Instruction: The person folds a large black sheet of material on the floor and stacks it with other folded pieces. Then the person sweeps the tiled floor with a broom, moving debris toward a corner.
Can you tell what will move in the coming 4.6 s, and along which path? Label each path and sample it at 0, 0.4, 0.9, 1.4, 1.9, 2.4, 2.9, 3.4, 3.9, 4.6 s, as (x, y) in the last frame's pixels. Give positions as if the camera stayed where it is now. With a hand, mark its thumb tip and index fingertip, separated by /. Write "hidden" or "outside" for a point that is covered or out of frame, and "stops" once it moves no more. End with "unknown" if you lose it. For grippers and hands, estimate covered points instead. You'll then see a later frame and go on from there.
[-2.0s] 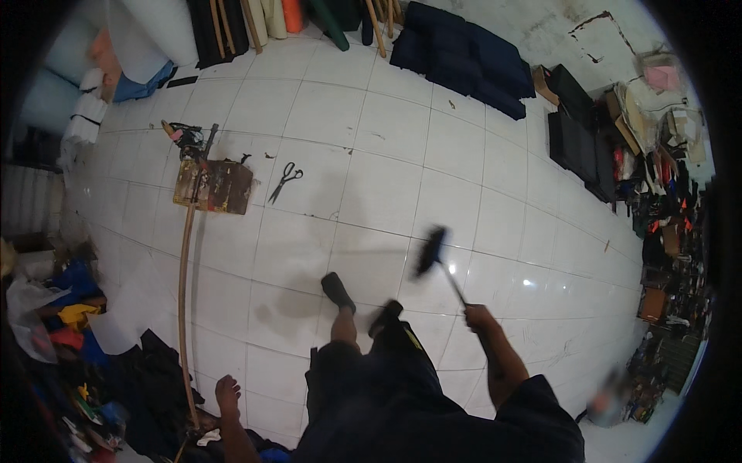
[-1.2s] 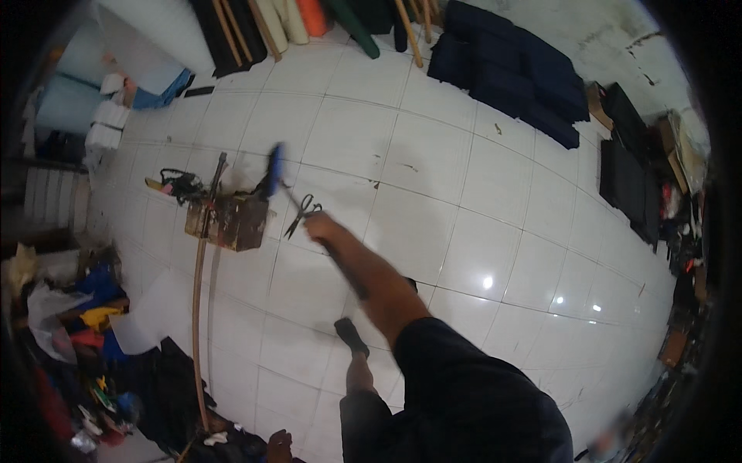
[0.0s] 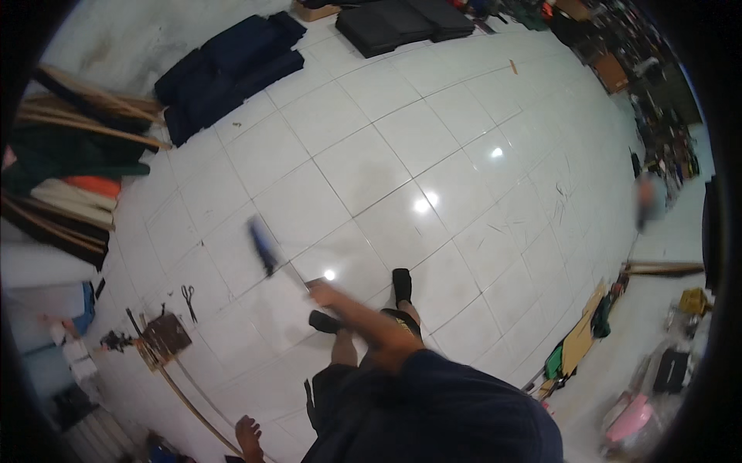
broom with blue head and brown handle: (294, 273) (520, 221) (431, 284) (543, 272) (566, 255) (567, 292) (591, 281) (588, 351) (604, 310) (613, 311)
left hand: (251, 421)/(252, 419) (354, 425)/(355, 426) (313, 366)/(307, 363) (401, 438)/(399, 438) (480, 404)/(471, 399) (487, 389)/(480, 392) (486, 429)/(480, 430) (532, 399)/(527, 400) (547, 382)/(541, 383) (536, 397)/(529, 399)
right hand: (310, 302)/(311, 301) (514, 244)/(516, 240) (450, 309)/(446, 297) (545, 294)/(544, 284) (568, 268)/(566, 271) (572, 317)/(568, 308) (590, 291)/(589, 289) (596, 366)/(592, 362) (602, 332)/(602, 324) (611, 328)/(610, 323)

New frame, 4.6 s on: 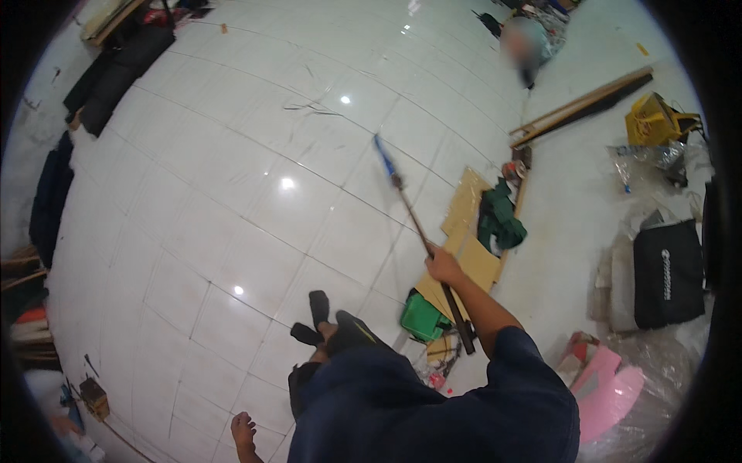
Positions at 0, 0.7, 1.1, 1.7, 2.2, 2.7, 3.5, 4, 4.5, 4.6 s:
broom with blue head and brown handle: (417, 227) (434, 164) (272, 214) (195, 230) (342, 85) (337, 145) (455, 143) (397, 78) (214, 174) (221, 163)
left hand: (245, 413)/(246, 414) (252, 343)/(252, 344) (286, 355)/(288, 356) (211, 355)/(216, 357) (218, 328)/(223, 332) (274, 254)/(274, 261) (277, 208)/(273, 218) (270, 241)/(271, 250) (205, 231)/(208, 240) (176, 233)/(180, 239)
right hand: (426, 262)/(428, 251) (440, 186)/(442, 173) (323, 227)/(314, 223) (215, 233)/(222, 232) (350, 102)/(351, 99) (381, 159)/(377, 162) (472, 155)/(473, 159) (415, 102)/(413, 94) (239, 173)/(237, 178) (245, 163)/(244, 167)

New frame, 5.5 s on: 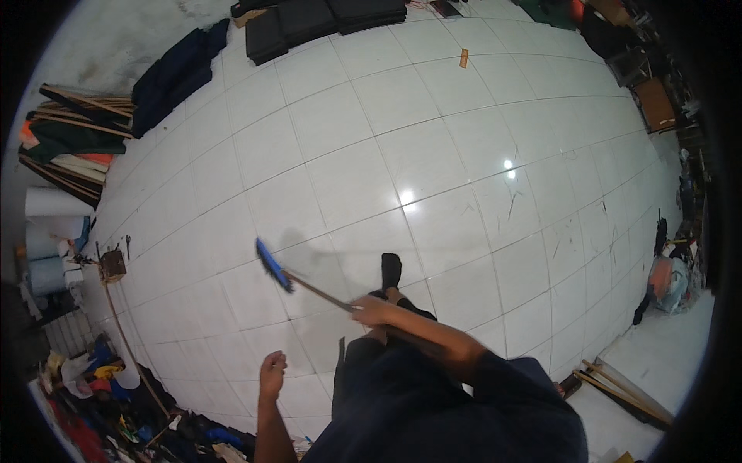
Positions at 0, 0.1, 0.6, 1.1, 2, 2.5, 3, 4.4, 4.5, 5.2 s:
broom with blue head and brown handle: (322, 295) (324, 274) (533, 231) (279, 203) (433, 154) (195, 179) (354, 122) (245, 90) (228, 99) (405, 86)
left hand: (283, 358)/(282, 355) (271, 347)/(269, 343) (278, 349)/(278, 348) (247, 284)/(250, 287) (196, 271)/(200, 275) (193, 247)/(198, 251) (156, 242)/(161, 247) (158, 174)/(161, 178) (157, 172)/(160, 176) (173, 197)/(175, 201)
right hand: (357, 316)/(353, 310) (339, 291)/(337, 288) (522, 250)/(528, 253) (300, 239)/(305, 229) (422, 177)/(432, 171) (207, 191)/(212, 189) (351, 141)/(355, 143) (238, 122)/(247, 123) (222, 125)/(228, 124) (382, 105)/(392, 108)

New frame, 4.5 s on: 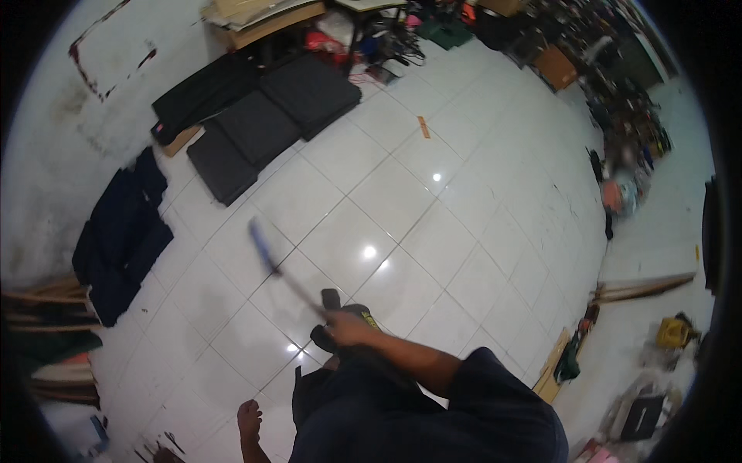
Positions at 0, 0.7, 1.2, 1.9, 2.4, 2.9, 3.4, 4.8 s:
broom with blue head and brown handle: (301, 294) (469, 219) (421, 308) (507, 272) (543, 243) (542, 218) (544, 203) (514, 134)
left hand: (254, 404)/(254, 402) (298, 415)/(297, 414) (375, 334)/(365, 332) (416, 395)/(409, 395) (473, 349)/(464, 353) (507, 320)/(499, 325) (478, 246)/(472, 249) (478, 212)/(470, 222)
right hand: (328, 330)/(325, 323) (462, 244)/(465, 241) (442, 329)/(437, 322) (522, 299)/(515, 287) (551, 260)/(550, 260) (564, 244)/(556, 239) (549, 218)/(549, 220) (541, 153)/(533, 152)

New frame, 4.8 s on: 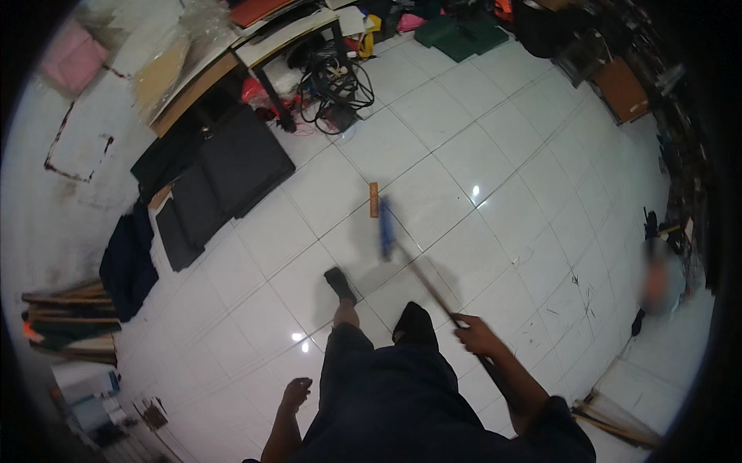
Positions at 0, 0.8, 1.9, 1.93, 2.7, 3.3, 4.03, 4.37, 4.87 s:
broom with blue head and brown handle: (427, 285) (488, 239) (505, 302) (495, 290) (542, 234) (436, 129) (541, 224) (523, 280) (560, 351)
left hand: (308, 379)/(307, 380) (252, 347)/(253, 348) (276, 327)/(276, 328) (276, 328)/(275, 330) (327, 160)/(327, 169) (354, 138)/(349, 142) (388, 162)/(380, 166) (391, 206)/(384, 208) (421, 252)/(412, 252)
right hand: (455, 333)/(451, 319) (472, 259)/(477, 260) (489, 327)/(498, 318) (480, 323)/(492, 311) (530, 244)/(531, 248) (445, 149)/(442, 151) (536, 258)/(534, 254) (516, 311)/(513, 310) (536, 376)/(534, 373)

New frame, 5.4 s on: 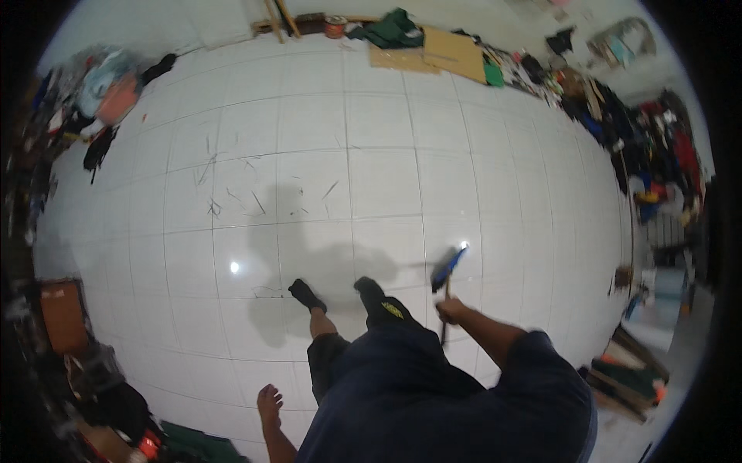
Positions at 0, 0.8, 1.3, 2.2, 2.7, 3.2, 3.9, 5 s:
broom with blue head and brown handle: (446, 292) (361, 251) (393, 226) (459, 215) (279, 107) (439, 128) (317, 71) (362, 25)
left hand: (271, 389)/(271, 388) (220, 321)/(222, 319) (261, 330)/(260, 331) (286, 338)/(287, 341) (291, 252)/(287, 260) (316, 284)/(318, 289) (201, 194)/(204, 201) (285, 136)/(285, 148)
right hand: (432, 311)/(435, 312) (382, 316)/(381, 304) (389, 254)/(391, 252) (463, 236)/(466, 240) (292, 128)/(294, 132) (441, 143)/(444, 144) (344, 88)/(343, 95) (366, 33)/(370, 35)

